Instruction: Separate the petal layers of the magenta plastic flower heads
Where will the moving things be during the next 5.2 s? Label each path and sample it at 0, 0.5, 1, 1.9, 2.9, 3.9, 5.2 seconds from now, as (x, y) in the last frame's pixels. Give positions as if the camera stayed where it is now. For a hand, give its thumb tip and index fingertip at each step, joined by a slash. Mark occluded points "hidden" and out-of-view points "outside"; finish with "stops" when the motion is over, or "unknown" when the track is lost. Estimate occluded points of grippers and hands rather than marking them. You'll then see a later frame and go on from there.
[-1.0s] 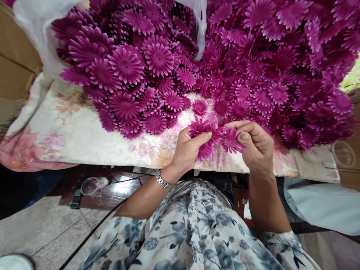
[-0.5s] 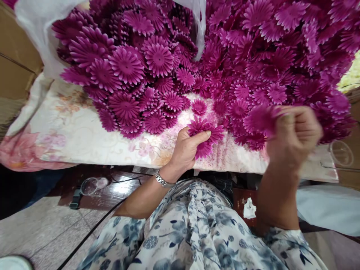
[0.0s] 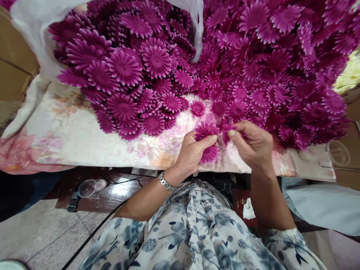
magenta petal stack: (207, 132) (212, 137) (225, 130) hidden hidden hidden hidden
magenta layered flower head: (209, 154) (209, 154) (209, 154) (206, 151) (206, 139) (198, 141) hidden
left hand: (221, 135)/(217, 137) (227, 146)/(220, 143) (223, 140)/(217, 143) (211, 134)/(213, 131) (208, 138)/(210, 134) (204, 134)/(201, 140) (191, 119)/(208, 110)
right hand: (223, 135)/(221, 135) (229, 136)/(227, 125) (233, 128)/(231, 128) (334, 86)/(341, 71) (209, 142)/(208, 134) (218, 148)/(213, 141) (193, 141)/(192, 103)

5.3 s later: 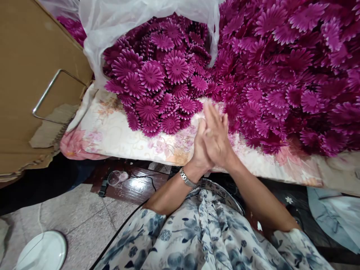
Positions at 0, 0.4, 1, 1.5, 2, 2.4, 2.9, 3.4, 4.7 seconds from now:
magenta layered flower head: hidden (201, 140) (213, 139) (211, 147) (211, 145) (213, 148) (210, 149) stops
right hand: (204, 137)/(202, 104) (211, 139)/(208, 127) (212, 144)/(214, 137) (214, 144)/(213, 146) (216, 140)/(217, 134) (226, 134)/(223, 133) (210, 148)/(212, 150) (214, 143)/(216, 139) (230, 131)/(233, 124)

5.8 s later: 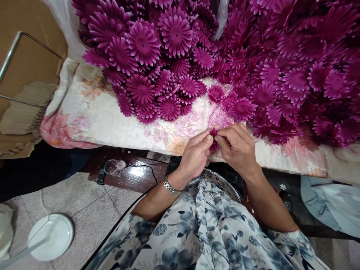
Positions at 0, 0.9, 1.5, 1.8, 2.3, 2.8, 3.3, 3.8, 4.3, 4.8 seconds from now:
magenta layered flower head: (214, 139) (214, 136) (216, 137) (215, 136) (216, 138) (215, 136) (217, 138) (220, 140) (219, 140) (220, 144)
left hand: (218, 134)/(218, 133) (216, 132)/(209, 145) (218, 134)/(215, 143) (218, 134)/(214, 143) (221, 136)/(220, 140) (218, 135)/(217, 141) (222, 137)/(222, 137) (218, 135)/(214, 135) (218, 137)/(216, 140) (215, 139)/(216, 142)
right hand: (216, 136)/(216, 139) (250, 115)/(254, 106) (230, 129)/(229, 131) (240, 124)/(248, 114) (222, 135)/(221, 139) (226, 132)/(232, 128) (223, 135)/(222, 139) (227, 137)/(226, 137) (225, 137)/(223, 135) (224, 140)/(223, 142)

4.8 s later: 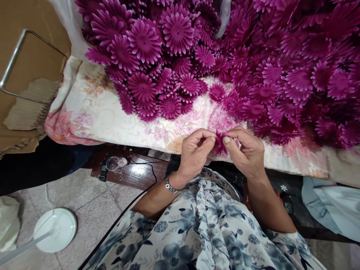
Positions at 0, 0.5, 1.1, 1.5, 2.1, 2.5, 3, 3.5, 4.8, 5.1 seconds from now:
magenta layered flower head: (220, 143) (218, 137) (226, 134) (228, 136) (231, 137) (232, 139) (237, 137) (233, 139) hidden hidden
thin magenta petal layer: hidden hidden hidden hidden hidden hidden (207, 127) hidden (231, 133) (228, 133)
left hand: (215, 138)/(216, 141) (210, 134)/(211, 137) (219, 141)/(231, 138) (224, 141)/(224, 126) (225, 140)/(224, 135) (229, 144)/(228, 147) (217, 130)/(205, 132) (231, 144)/(223, 147) (225, 138)/(229, 127) (213, 128)/(217, 127)
right hand: (224, 139)/(223, 142) (250, 124)/(261, 108) (224, 139)/(226, 138) (228, 141)/(232, 141) (231, 138)/(232, 141) (229, 139)/(235, 147) (246, 132)/(243, 139) (232, 137)/(240, 145) (309, 102)/(312, 92) (286, 91)/(291, 76)

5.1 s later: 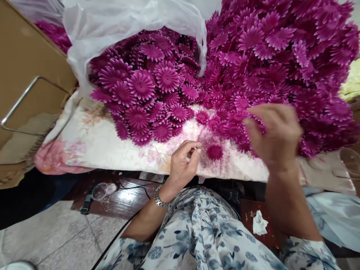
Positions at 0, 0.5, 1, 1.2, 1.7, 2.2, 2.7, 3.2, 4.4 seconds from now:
thin magenta petal layer: (214, 152) (214, 152) (211, 148) (219, 142) hidden hidden hidden hidden hidden
magenta flower head with pale tips: (168, 79) (168, 79) (168, 79) (168, 79) (168, 79) (168, 79) (182, 94) (191, 145) (207, 152)
left hand: (200, 150)/(203, 148) (193, 149)/(198, 149) (193, 150)/(197, 149) (193, 149)/(197, 148) (194, 150)/(198, 151) (193, 151)/(198, 153) (191, 148)/(196, 148) (180, 129)/(196, 135) (217, 145)/(216, 144)
right hand: (249, 119)/(250, 109) (204, 118)/(204, 120) (216, 152)/(211, 147) (226, 142)/(218, 141) (231, 116)/(233, 110) (167, 84)/(167, 77) (175, 95)/(175, 93) (198, 158)/(194, 157) (333, 166)/(339, 159)

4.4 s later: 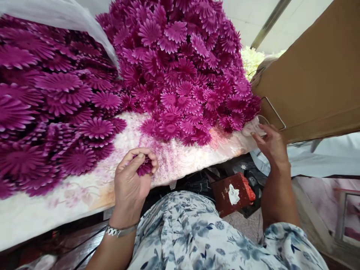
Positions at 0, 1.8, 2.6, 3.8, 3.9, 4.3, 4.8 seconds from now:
magenta flower head with pale tips: (144, 165) (150, 162) (133, 166) (137, 164) (134, 166) (129, 170) hidden
left hand: (148, 154)/(148, 153) (130, 151)/(149, 148) (122, 157)/(133, 154) (121, 158)/(139, 158) (121, 159)/(136, 159) (118, 158)/(124, 148) (78, 147)/(111, 170)
right hand: (254, 133)/(256, 126) (208, 163)/(202, 156) (140, 199)/(124, 186) (139, 183)/(126, 182) (138, 184)/(122, 183) (133, 183)/(121, 166) (135, 187)/(106, 185)

